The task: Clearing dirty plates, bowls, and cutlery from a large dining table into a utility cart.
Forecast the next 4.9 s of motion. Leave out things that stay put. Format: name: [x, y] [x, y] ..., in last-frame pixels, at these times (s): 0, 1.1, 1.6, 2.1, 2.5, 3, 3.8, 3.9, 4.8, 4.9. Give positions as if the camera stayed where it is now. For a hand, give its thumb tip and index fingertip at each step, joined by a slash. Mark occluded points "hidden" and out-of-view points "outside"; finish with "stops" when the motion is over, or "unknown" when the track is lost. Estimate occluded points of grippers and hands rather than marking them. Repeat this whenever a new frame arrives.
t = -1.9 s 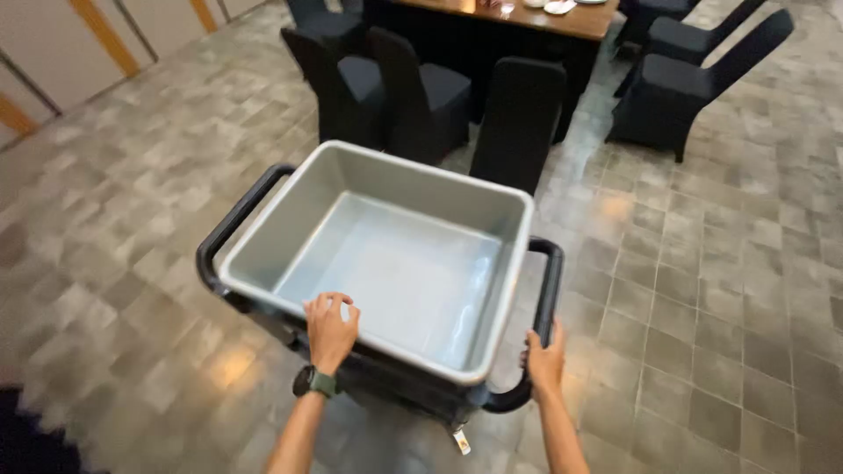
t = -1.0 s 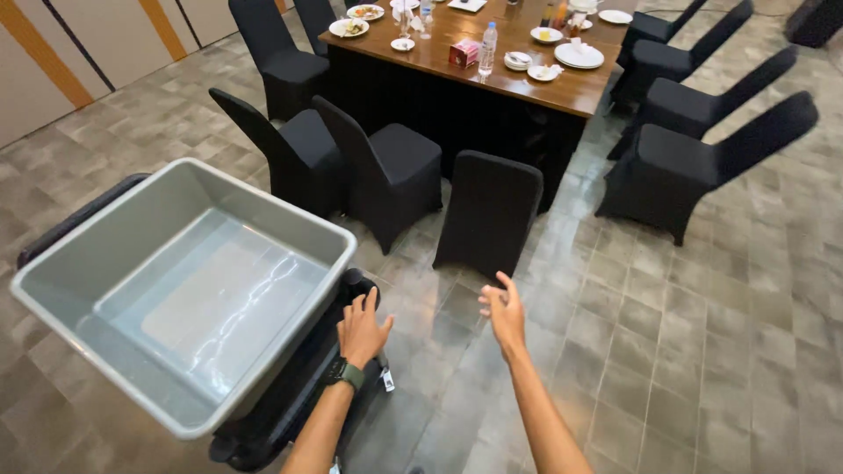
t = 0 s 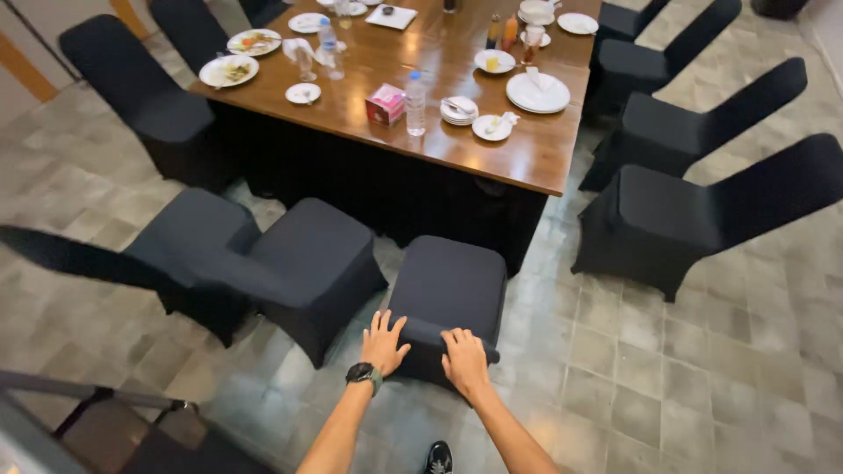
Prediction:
black covered chair: [448, 305] [622, 324] [530, 249] [530, 249] [530, 249] [530, 249] hidden hidden hidden hidden
black covered chair: [292, 270] [292, 270] [292, 270] [318, 252] [309, 257] [355, 246] [348, 286] stops
left hand: [407, 348]/[403, 317] [605, 379]/[616, 373] [480, 310]/[481, 289] [289, 303]/[278, 276] [252, 287]/[255, 279] [351, 288]/[351, 263] unknown
right hand: [444, 357]/[444, 334] [630, 444]/[640, 422] [571, 299]/[585, 276] [387, 246]/[386, 222] [413, 254]/[415, 232] [445, 255]/[451, 237] [458, 200]/[460, 185] [453, 191]/[455, 177] [378, 122]/[380, 119] [377, 120]/[380, 124]

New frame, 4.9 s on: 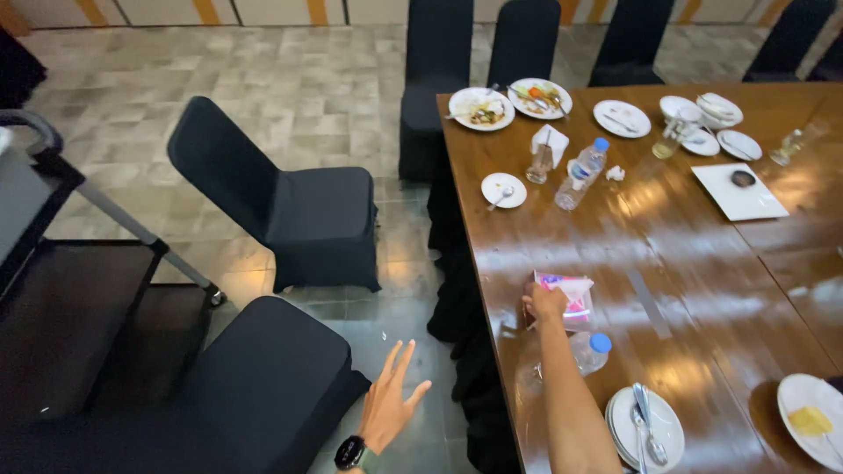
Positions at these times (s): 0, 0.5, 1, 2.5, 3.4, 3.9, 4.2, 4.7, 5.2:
white tissue sheet: [560, 283] [567, 235] [435, 373] outside [432, 448] outside outside outside outside
left hand: [427, 385]/[409, 340] [412, 410]/[391, 369] outside/[317, 448] outside/[224, 469] [439, 465]/[440, 449] outside outside outside outside
right hand: [530, 283]/[537, 287] [531, 271]/[549, 257] [398, 422]/[402, 403] outside outside/[455, 466] outside outside outside outside

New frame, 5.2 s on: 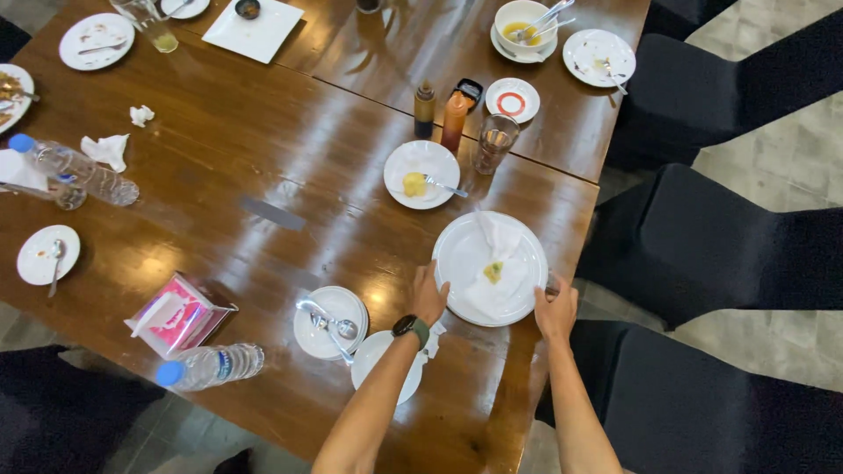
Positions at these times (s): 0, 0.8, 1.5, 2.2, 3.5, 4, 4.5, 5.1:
stack of large white plates: [490, 267] [495, 270] [493, 271] [486, 284] outside outside hidden hidden
left hand: [448, 285]/[438, 266] [445, 287]/[435, 276] [443, 284]/[433, 272] [437, 296]/[426, 279] outside unknown
right hand: [537, 289]/[553, 274] [531, 288]/[545, 286] [528, 292]/[548, 301] [526, 295]/[541, 289] outside outside outside outside

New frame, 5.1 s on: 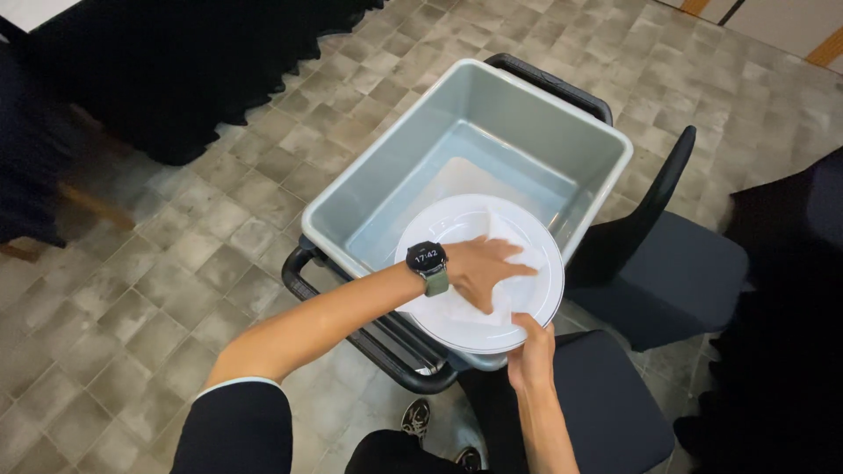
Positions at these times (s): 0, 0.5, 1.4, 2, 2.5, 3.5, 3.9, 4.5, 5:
stack of large white plates: [479, 274] [508, 256] [546, 210] [485, 243] [451, 276] [454, 288] [459, 283] hidden hidden
white tissue sheet: [472, 296] [405, 230] [392, 264] [383, 252] [375, 277] [374, 284] [369, 276] hidden hidden
folded white napkin: [511, 246] [434, 231] [398, 254] [385, 244] [380, 281] [384, 289] [377, 275] hidden hidden
left hand: [489, 299]/[538, 270] [452, 250]/[465, 245] [397, 256]/[403, 240] [379, 241]/[381, 237] [390, 257]/[391, 234] [379, 260]/[382, 253] [382, 266]/[392, 249] outside outside
right hand: [516, 316]/[519, 293] [524, 298]/[532, 279] [570, 253]/[580, 232] [516, 219]/[517, 209] [477, 241]/[474, 233] [488, 259]/[486, 234] [501, 265]/[520, 215] outside outside

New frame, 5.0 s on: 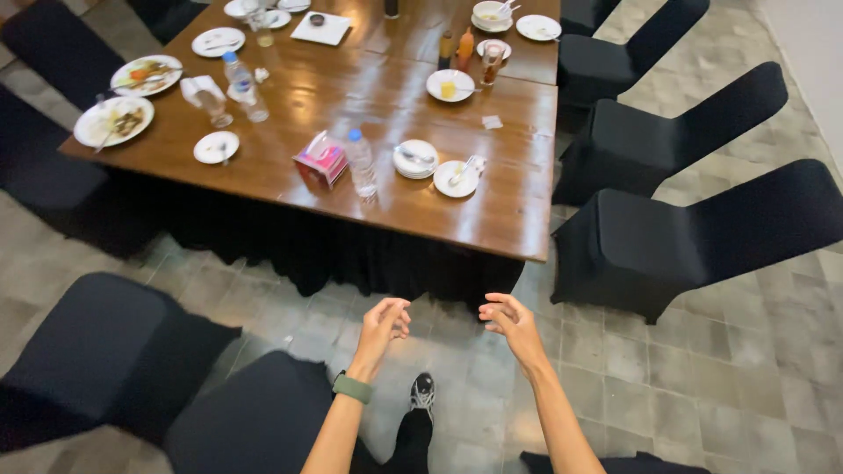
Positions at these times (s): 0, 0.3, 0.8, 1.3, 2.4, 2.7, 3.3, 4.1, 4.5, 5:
crumpled white tissue: [476, 165] [476, 165] [476, 165] [473, 165] [471, 177] [477, 176] [469, 185] [488, 186] [453, 191] [456, 186]
left hand: [400, 305]/[409, 306] [428, 239]/[433, 246] [433, 211]/[431, 214] [435, 216]/[430, 213] [433, 215]/[428, 212] [431, 221]/[427, 218] [425, 223]/[421, 221] [429, 221]/[424, 218] [439, 216]/[433, 213] [438, 214]/[433, 210]
right hand: [490, 309]/[488, 298] [497, 238]/[495, 230] [484, 183]/[491, 176] [469, 176]/[471, 166] [475, 184]/[470, 179] [481, 179]/[476, 175] [472, 185]/[470, 183] [488, 181]/[484, 179] [452, 181]/[451, 177] [476, 183]/[477, 179]

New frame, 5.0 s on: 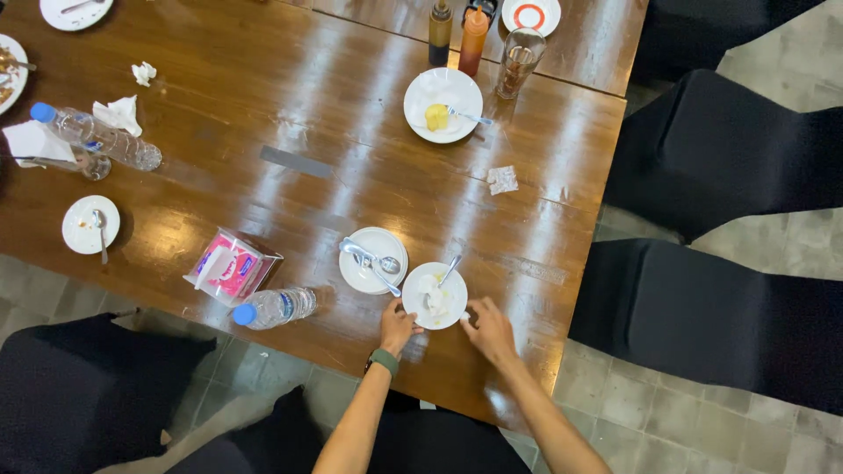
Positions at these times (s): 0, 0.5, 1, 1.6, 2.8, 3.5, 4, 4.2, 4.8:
small white plate with spoon: [435, 295] [438, 290] [440, 275] [445, 252] [431, 226] [387, 253] [250, 394] outside outside
white plate with yellow food and fork: [443, 105] [443, 105] [443, 105] [443, 105] [430, 104] [406, 141] [202, 309] [122, 446] outside
small white tissue scrap: [465, 316] [454, 287] hidden hidden hidden hidden hidden hidden hidden
clear plastic wrapper: [502, 180] [502, 180] [492, 179] [490, 185] [421, 215] hidden hidden hidden hidden
left hand: [416, 314]/[411, 302] [421, 310]/[414, 298] [427, 297]/[419, 287] [435, 276]/[425, 267] [419, 253]/[412, 243] [374, 285]/[366, 272] [262, 437]/[247, 427] outside outside
right hand: [468, 313]/[472, 301] [459, 288]/[465, 274] [489, 190]/[506, 174] [494, 188]/[494, 187] [454, 138]/[453, 129] [457, 158]/[451, 149] [289, 257]/[278, 250] [213, 354]/[207, 352] outside

